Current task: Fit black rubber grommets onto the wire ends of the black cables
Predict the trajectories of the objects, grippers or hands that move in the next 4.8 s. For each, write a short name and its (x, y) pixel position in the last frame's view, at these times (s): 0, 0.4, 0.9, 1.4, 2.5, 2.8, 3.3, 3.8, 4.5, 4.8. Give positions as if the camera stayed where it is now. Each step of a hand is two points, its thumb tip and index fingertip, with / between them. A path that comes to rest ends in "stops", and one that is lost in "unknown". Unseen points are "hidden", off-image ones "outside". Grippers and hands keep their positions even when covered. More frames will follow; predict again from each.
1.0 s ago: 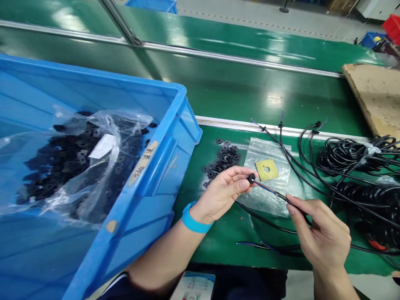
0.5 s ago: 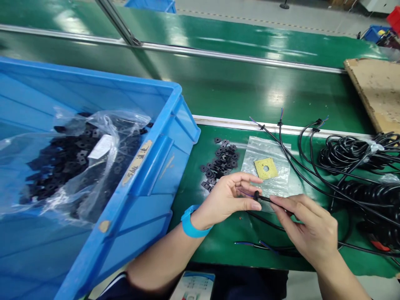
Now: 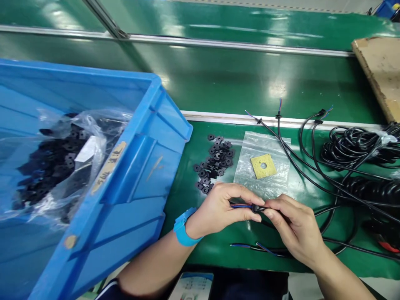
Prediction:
black cable with stripped wires: (270, 211) (275, 214) (274, 208) (277, 209) (295, 153) stops
black rubber grommet: (255, 208) (257, 208) (262, 205) (260, 204) (285, 129) (279, 129) stops
black cable with stripped wires: (267, 224) (267, 224) (267, 224) (267, 224) (267, 224) (259, 220) (285, 201) (276, 184) (282, 182) (290, 196)
black rubber grommet: hidden hidden hidden hidden hidden hidden (227, 161) (224, 166) (227, 164) (236, 169)
left hand: (263, 222)/(264, 206) (265, 217)/(270, 205) (264, 211)/(264, 198) (263, 210)/(264, 201) (225, 168)/(225, 163) (228, 169)/(233, 158) (227, 165)/(231, 159) (233, 169)/(231, 162) (233, 170)/(228, 157) (235, 174)/(240, 159)
right hand: (268, 211)/(262, 209) (260, 208)/(261, 217) (268, 206)/(262, 204) (267, 208)/(263, 205) (291, 146)/(294, 131) (270, 227)/(274, 227) (281, 203)/(275, 188) (282, 188)/(275, 178) (285, 185)/(284, 179) (291, 200)/(284, 189)

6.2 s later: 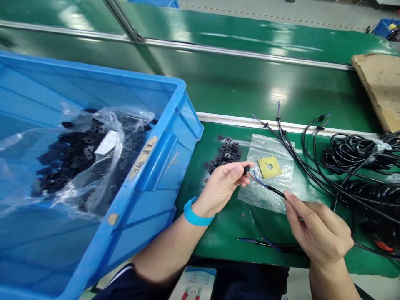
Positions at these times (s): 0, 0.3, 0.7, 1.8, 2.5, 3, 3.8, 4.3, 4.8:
black cable with stripped wires: (284, 196) (280, 200) (289, 198) (284, 208) (275, 201) (272, 213) (287, 211) stops
black rubber grommet: (246, 169) (249, 171) (256, 184) (266, 203) (262, 192) (263, 204) (272, 208) (272, 204) (272, 204)
left hand: (244, 166)/(253, 164) (248, 170)/(255, 166) (257, 189)/(262, 179) (273, 214)/(275, 195) (264, 191)/(259, 185) (268, 206)/(265, 199) (277, 218)/(282, 201) (277, 214)/(277, 201) (276, 219)/(277, 190)
right hand: (289, 203)/(291, 194) (287, 204)/(285, 196) (286, 200)/(283, 192) (272, 208)/(267, 218) (270, 203)/(268, 198) (266, 218)/(256, 209) (273, 210)/(270, 222) (275, 208)/(275, 219) (276, 206)/(271, 203)

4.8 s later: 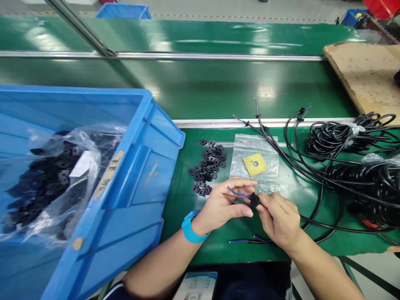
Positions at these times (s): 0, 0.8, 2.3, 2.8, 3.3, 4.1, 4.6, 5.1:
black cable with stripped wires: (275, 241) (275, 241) (275, 241) (275, 241) (275, 241) (289, 202) (272, 176) (271, 174)

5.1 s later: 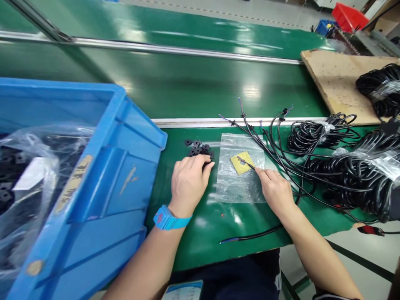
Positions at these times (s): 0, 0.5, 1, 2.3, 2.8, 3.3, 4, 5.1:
black cable with stripped wires: (258, 171) (256, 173) (268, 183) (244, 187) (249, 192) (255, 197) (271, 200) (268, 194)
black rubber grommet: (209, 160) (218, 169) (229, 172) hidden hidden (249, 197) (257, 201) (256, 189)
left hand: (213, 164)/(211, 163) (226, 173)/(219, 167) (227, 173)/(228, 167) unknown
right hand: (265, 175)/(257, 168) (262, 177)/(255, 171) (272, 188)/(267, 178) (252, 190)/(247, 185) outside (252, 201)/(252, 201) (258, 201)/(260, 211) (261, 192)/(256, 190)

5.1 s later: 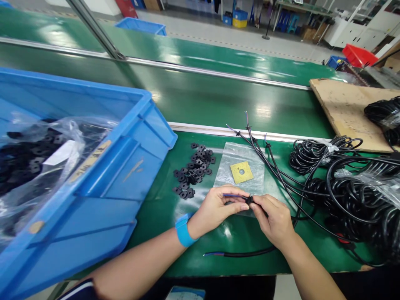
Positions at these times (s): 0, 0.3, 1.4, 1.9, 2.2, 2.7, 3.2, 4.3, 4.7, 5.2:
black cable with stripped wires: (261, 208) (273, 201) (292, 190) (285, 188) (284, 190) (283, 187) (289, 187) hidden hidden hidden
black rubber grommet: (249, 200) (261, 192) (282, 177) (276, 174) (275, 176) (275, 175) hidden hidden hidden hidden
black cable with stripped wires: (247, 254) (247, 254) (247, 254) (247, 254) (247, 254) (247, 254) (247, 254) (259, 189) stops
left hand: (250, 209)/(250, 197) (219, 174)/(220, 168) (221, 178)/(220, 173) (243, 236)/(244, 232) unknown
right hand: (254, 204)/(250, 201) (264, 197)/(260, 195) (283, 180)/(274, 184) (274, 179)/(270, 183) (275, 180)/(272, 184) (273, 180)/(271, 184) (311, 179)/(321, 167) (257, 191)/(252, 185) (259, 189)/(255, 186) (259, 189)/(254, 185)

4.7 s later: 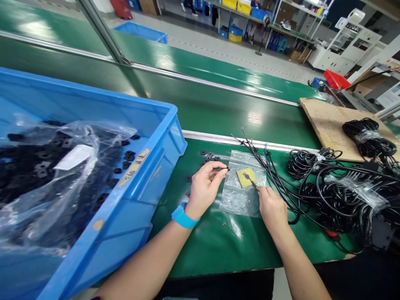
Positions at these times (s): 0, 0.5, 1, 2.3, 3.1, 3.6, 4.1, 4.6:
black cable with stripped wires: (259, 191) (262, 191) (269, 199) (255, 214) (258, 220) (263, 200) (278, 174) (263, 162)
black rubber grommet: (226, 169) (229, 171) (231, 173) (245, 197) (249, 206) (255, 187) (274, 155) (255, 142)
left hand: (227, 170)/(226, 168) (232, 174)/(230, 165) (233, 172)/(232, 167) (251, 201)/(249, 194) (254, 214)/(254, 200) (248, 196)/(243, 176) (239, 184)/(236, 177) (239, 185)/(239, 181)
right hand: (262, 192)/(259, 190) (263, 192)/(259, 188) (262, 192)/(259, 184) (257, 204)/(252, 197) (250, 207)/(254, 220) (258, 194)/(253, 195) (272, 162)/(279, 157) (251, 146)/(248, 145)

